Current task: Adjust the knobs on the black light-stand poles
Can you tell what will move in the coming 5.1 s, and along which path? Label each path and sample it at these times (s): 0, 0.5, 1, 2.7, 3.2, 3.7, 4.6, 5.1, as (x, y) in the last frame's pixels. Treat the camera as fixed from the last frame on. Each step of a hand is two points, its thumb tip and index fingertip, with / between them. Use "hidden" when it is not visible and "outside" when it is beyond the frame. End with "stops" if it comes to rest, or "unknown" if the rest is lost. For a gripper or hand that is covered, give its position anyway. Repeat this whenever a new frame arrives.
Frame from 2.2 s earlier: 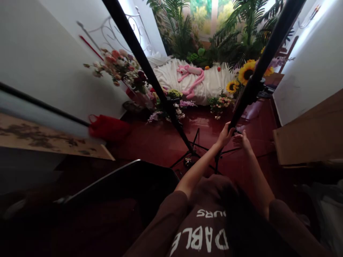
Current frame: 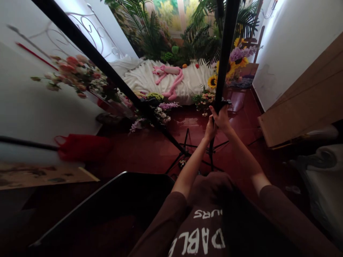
black light stand: (145, 110) (145, 110) (145, 110) (141, 105) (139, 102) (127, 90) (132, 96) (134, 96)
black light stand: (218, 101) (218, 106) (217, 106) (211, 117) stops
left hand: (217, 120)/(215, 115) (217, 120)/(216, 116) (217, 120)/(216, 116) (154, 119)/(154, 117) (153, 121)/(155, 116) stops
right hand: (209, 108)/(216, 98) (222, 124)/(225, 117) (222, 121)/(221, 120) (158, 127)/(161, 127) (144, 118)/(148, 115) (120, 97)/(128, 98) (158, 126)/(160, 121) (161, 127)/(163, 125)

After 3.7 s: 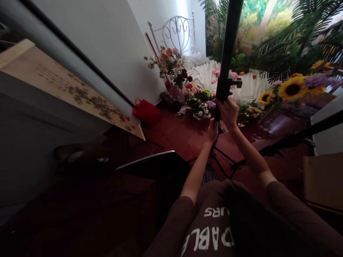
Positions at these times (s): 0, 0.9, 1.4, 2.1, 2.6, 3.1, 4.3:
black light stand: (221, 96) (221, 102) (220, 102) (219, 104) stops
black light stand: (273, 148) (273, 148) (273, 148) (273, 148) (296, 135) (294, 136) (308, 131)
left hand: (217, 122)/(217, 119) (217, 122)/(218, 121) (216, 122)/(216, 120) (218, 140)/(215, 137) (273, 149)/(272, 142) (278, 150)/(276, 144) (278, 150)/(277, 144)
right hand: (216, 101)/(217, 102) (223, 132)/(225, 128) (222, 132)/(225, 132) (246, 152)/(246, 150) (289, 154)/(280, 155) (283, 157)/(282, 156) (311, 131)/(308, 128)

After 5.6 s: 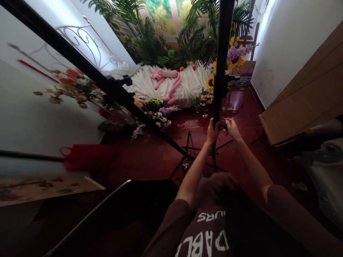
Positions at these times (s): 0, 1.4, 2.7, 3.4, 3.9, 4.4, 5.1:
black light stand: (134, 109) (135, 108) (124, 103) (136, 108) (138, 112) (141, 113) (144, 117)
black light stand: (218, 104) (217, 115) stops
left hand: (218, 122)/(217, 119) (150, 124)/(155, 124) (152, 124)/(155, 123) (155, 124)/(153, 120) (152, 124)/(154, 124) (152, 124)/(155, 123) unknown
right hand: (226, 120)/(224, 119) (194, 137)/(194, 137) (98, 103)/(90, 72) (128, 119)/(128, 102) (158, 136)/(163, 122) (164, 132)/(161, 129) (214, 136)/(212, 135)

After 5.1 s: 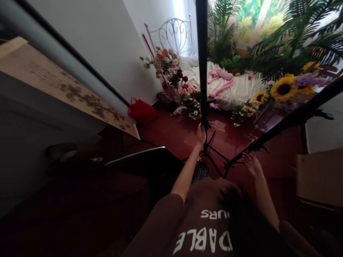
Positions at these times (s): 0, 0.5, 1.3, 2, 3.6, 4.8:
black light stand: (267, 136) (267, 136) (274, 127) (278, 130) (270, 131) (260, 141)
right hand: (248, 153)/(247, 151) (270, 150)/(264, 151) (269, 151)/(271, 153) (292, 112)/(302, 97) (268, 148)/(266, 145) (241, 163)/(239, 161)

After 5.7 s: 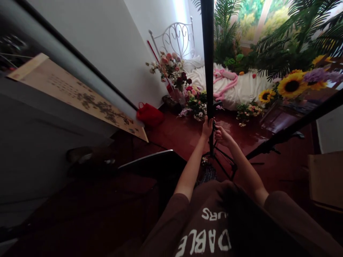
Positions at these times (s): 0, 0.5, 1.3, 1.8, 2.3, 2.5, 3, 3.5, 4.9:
black light stand: (210, 106) (210, 106) (211, 93) (210, 97) (210, 99) stops
black light stand: (271, 143) (271, 143) (271, 143) (271, 143) (271, 143) (271, 143) (271, 143) (271, 143) (283, 129)
left hand: (212, 118)/(212, 119) (212, 119)/(213, 118) (212, 119)/(212, 118) (211, 119)/(212, 119) (212, 118)/(212, 117) (212, 118)/(212, 116) (206, 124)/(209, 120) (248, 139)/(247, 134) (271, 145)/(270, 141)
right hand: (215, 125)/(220, 133) (215, 132)/(218, 130) (205, 98)/(209, 97) (214, 118)/(216, 120) (216, 126)/(217, 130) (214, 129)/(219, 130) (240, 144)/(245, 148) (284, 151)/(277, 155) (272, 142)/(272, 141)

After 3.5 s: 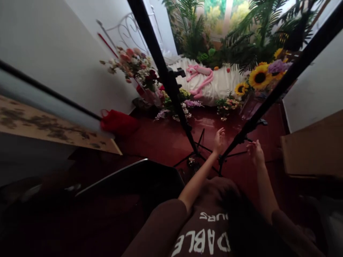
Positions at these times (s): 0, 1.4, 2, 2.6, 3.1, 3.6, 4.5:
black light stand: (248, 128) (252, 118) (256, 114) (252, 118) (250, 119) (250, 119) (250, 123)
left hand: (223, 133)/(223, 128) (244, 135)/(244, 131) (245, 136)/(244, 131) (246, 136)/(244, 132) (246, 136)/(243, 132) (245, 136)/(243, 132) (179, 129)/(183, 129)
right hand: (256, 139)/(251, 143) (244, 132)/(244, 131) (257, 114)/(257, 115) (257, 142)/(256, 136) (251, 144)/(250, 140) unknown

